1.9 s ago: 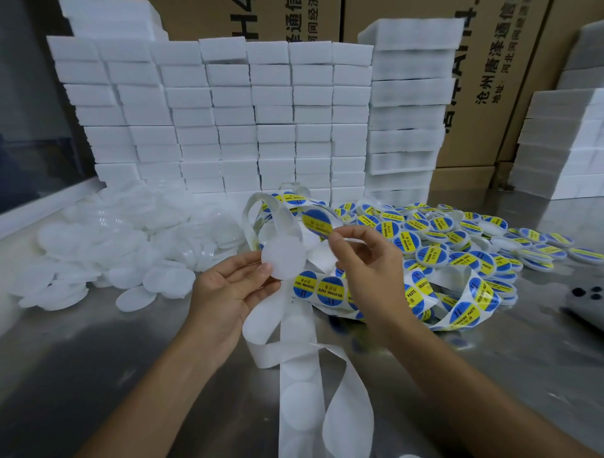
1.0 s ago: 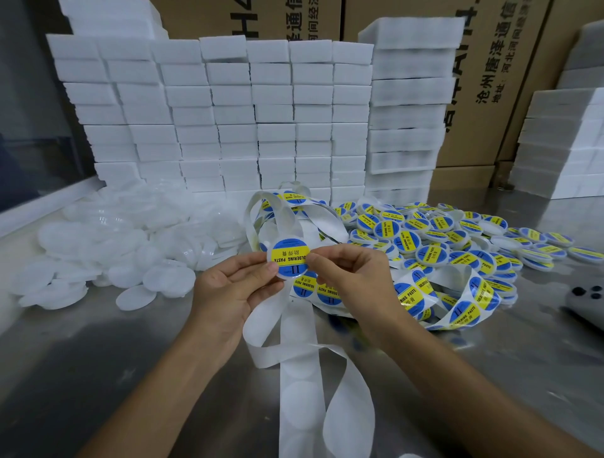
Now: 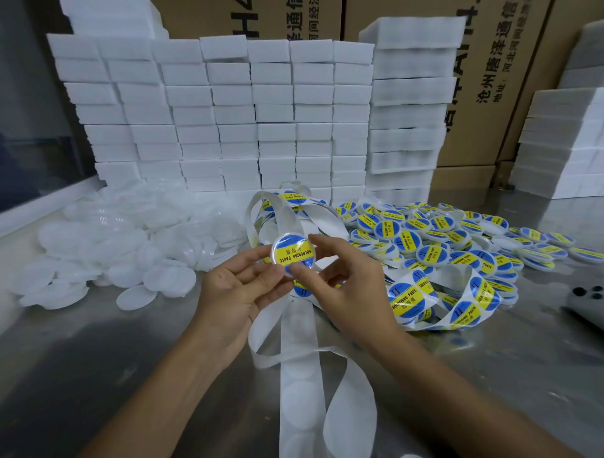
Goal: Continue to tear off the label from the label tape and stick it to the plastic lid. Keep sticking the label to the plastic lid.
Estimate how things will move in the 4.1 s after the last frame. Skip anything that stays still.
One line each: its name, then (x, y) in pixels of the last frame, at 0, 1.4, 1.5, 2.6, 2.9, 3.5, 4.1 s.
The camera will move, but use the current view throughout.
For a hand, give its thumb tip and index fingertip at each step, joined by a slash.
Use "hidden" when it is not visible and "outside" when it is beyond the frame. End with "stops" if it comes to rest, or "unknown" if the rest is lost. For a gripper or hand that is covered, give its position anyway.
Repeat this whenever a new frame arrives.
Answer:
label tape strip: (300, 292) (300, 292) (300, 292) (300, 292) (300, 292) (299, 277) (289, 287)
translucent plastic lid: (293, 255) (295, 268) (297, 274) (316, 255) (381, 216) hidden hidden
round blue and yellow label: (293, 255) (296, 268) (297, 274) (316, 255) (381, 216) hidden hidden
left hand: (278, 268)/(278, 247) (277, 278)/(283, 252) (280, 280)/(288, 258) (279, 270)/(277, 264) (287, 290)/(279, 272) (274, 289)/(281, 279) (285, 290)/(295, 267)
right hand: (294, 266)/(307, 239) (295, 270)/(309, 251) (304, 256)/(317, 261) (307, 275)/(312, 247) (368, 220)/(376, 211) (382, 207)/(384, 204) (296, 258)/(300, 244)

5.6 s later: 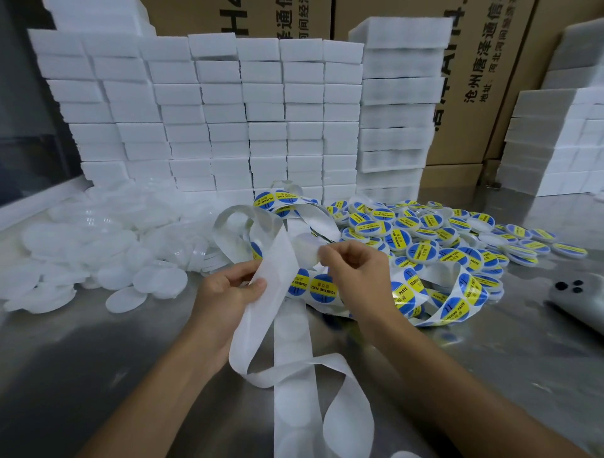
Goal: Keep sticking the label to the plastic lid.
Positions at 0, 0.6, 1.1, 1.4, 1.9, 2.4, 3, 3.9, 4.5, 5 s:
label tape strip: (279, 277) (296, 286) stops
translucent plastic lid: (160, 280) (162, 279) (163, 279) (172, 283) (222, 248) (263, 245) (280, 252) (282, 255) (289, 262) (293, 255)
round blue and yellow label: (310, 250) (324, 228) (326, 224) (327, 219) (321, 208) (302, 230) (284, 250) (285, 254) (291, 262) (294, 255)
left hand: (263, 283)/(267, 261) (196, 264)/(203, 262) (170, 306)/(177, 305) (170, 304)/(175, 278) (207, 250)/(217, 241) (248, 255)/(245, 244) (262, 260)/(261, 249) (266, 264)/(261, 251) (277, 272)/(272, 254) (273, 271)/(274, 257)
right hand: (321, 249)/(318, 254) (334, 236)/(336, 230) (337, 233)/(341, 228) (336, 235)/(337, 233) (322, 238)/(334, 226) (319, 235)/(320, 231) (301, 250)/(302, 244) (301, 254)/(302, 249) (301, 251)/(308, 255) (284, 264)/(298, 242)

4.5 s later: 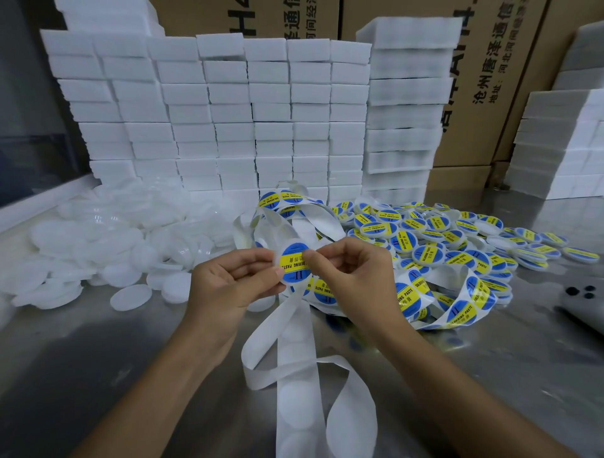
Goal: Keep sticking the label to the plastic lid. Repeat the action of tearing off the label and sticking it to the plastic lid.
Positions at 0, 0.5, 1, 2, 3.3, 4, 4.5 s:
translucent plastic lid: (293, 262) (298, 255) (302, 264) (293, 272) (335, 235) hidden hidden
round blue and yellow label: (295, 262) (299, 255) (303, 263) (293, 272) (335, 235) hidden hidden
left hand: (281, 271)/(276, 254) (277, 271)/(278, 257) (291, 281)/(294, 249) (275, 268)/(284, 261) (300, 270)/(291, 262) (281, 306)/(291, 280) (272, 308)/(293, 269)
right hand: (306, 251)/(312, 255) (288, 264)/(302, 242) (292, 256)/(306, 259) (298, 255)/(309, 265) (320, 250)/(327, 226) (374, 218)/(383, 220) (345, 207)/(346, 204)

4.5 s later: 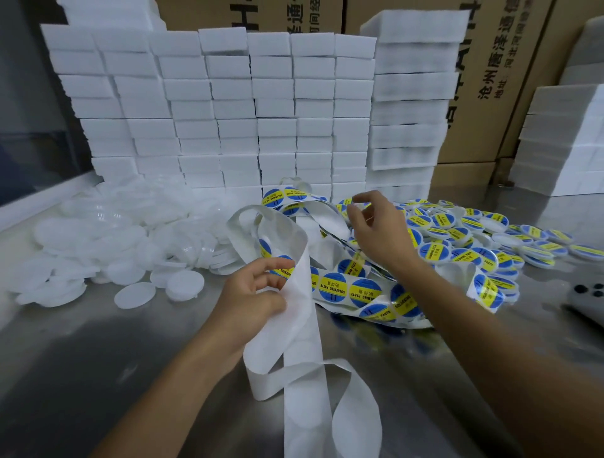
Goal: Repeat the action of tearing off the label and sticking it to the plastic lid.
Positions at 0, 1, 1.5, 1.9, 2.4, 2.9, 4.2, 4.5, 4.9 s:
label tape strip: (299, 281) (300, 270) (288, 286) (290, 288) (288, 275) (308, 285) stops
translucent plastic lid: (185, 283) (185, 283) (185, 283) (185, 283) (185, 283) (186, 282) (284, 254) (289, 257) (281, 251)
round blue and yellow label: hidden (288, 253) (289, 260) (303, 262) (330, 233) (332, 229) (301, 225) (306, 224) (318, 228)
left hand: (277, 306)/(299, 267) (281, 271)/(287, 267) (277, 270)/(290, 274) (278, 274)/(288, 276) (243, 260)/(247, 280) (196, 297)/(185, 298) (287, 273)/(266, 245) (278, 261)/(256, 233) (262, 257)/(256, 244)
right hand: (351, 204)/(352, 201) (280, 275)/(295, 235) (285, 274)/(288, 271) (303, 265)/(307, 270) (344, 240)/(339, 241) (341, 239)/(344, 233) (303, 256)/(325, 214) (306, 255)/(326, 217) (333, 232)/(332, 228)

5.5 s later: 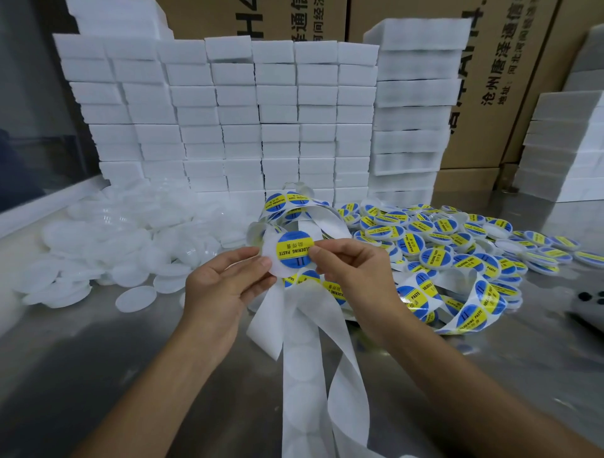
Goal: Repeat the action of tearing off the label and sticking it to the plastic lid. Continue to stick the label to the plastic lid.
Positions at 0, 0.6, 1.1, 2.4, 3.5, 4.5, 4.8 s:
label tape strip: (304, 285) (304, 285) (304, 285) (304, 285) (304, 285) (297, 285) (289, 278)
translucent plastic lid: (282, 255) (286, 258) (293, 265) (309, 268) (297, 270) (387, 219) hidden
round blue and yellow label: (295, 249) (289, 258) (295, 265) (307, 268) (296, 270) (387, 219) hidden
left hand: (265, 262)/(258, 251) (270, 266)/(263, 255) (280, 274)/(271, 257) (290, 279)/(295, 249) (282, 267)/(281, 259) (269, 278)/(270, 269) (263, 273)/(269, 274)
right hand: (311, 251)/(311, 247) (305, 258)/(305, 254) (303, 260)/(305, 263) (312, 242)/(326, 263) (306, 255)/(308, 254) (377, 210)/(385, 207) (385, 222)/(393, 226)

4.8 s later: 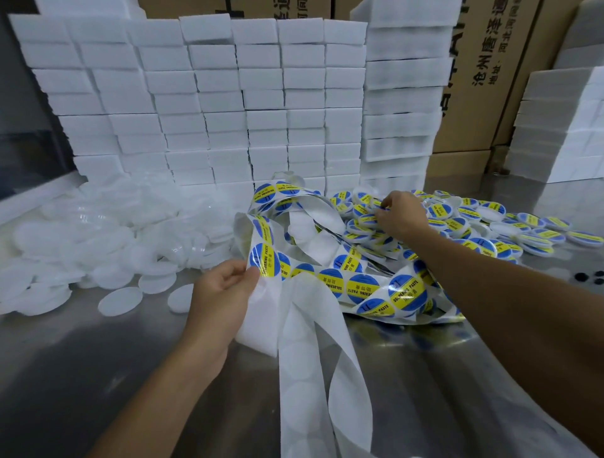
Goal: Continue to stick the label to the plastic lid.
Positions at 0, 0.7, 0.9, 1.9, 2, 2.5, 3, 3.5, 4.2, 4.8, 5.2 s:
label tape strip: (281, 274) (279, 272) (282, 280) (283, 282) (282, 282) (284, 283) (277, 274) (297, 282) stops
translucent plastic lid: (182, 298) (182, 298) (182, 298) (182, 298) (182, 298) (182, 298) hidden hidden (169, 250) (273, 249) (278, 250)
round blue and yellow label: hidden hidden (278, 253) (280, 262) (280, 263) (303, 254) (324, 233) (323, 232) (321, 222) (293, 218) (299, 218)
left hand: (254, 268)/(260, 269) (259, 254)/(271, 263) (276, 268)/(280, 258) (281, 271)/(284, 264) (278, 273)/(285, 268) (270, 275)/(275, 262) (209, 268)/(213, 283) (210, 299)/(201, 294) (187, 244)/(158, 236) (283, 270)/(267, 248) (260, 256)/(254, 245)
right hand: (379, 209)/(387, 213) (290, 243)/(288, 240) (289, 264)/(285, 258) (287, 268)/(290, 262) (287, 267)/(288, 265) (299, 258)/(301, 258) (338, 228)/(336, 225) (338, 230)/(340, 215) (334, 227)/(334, 228) (286, 256)/(308, 223) (301, 242)/(313, 225)

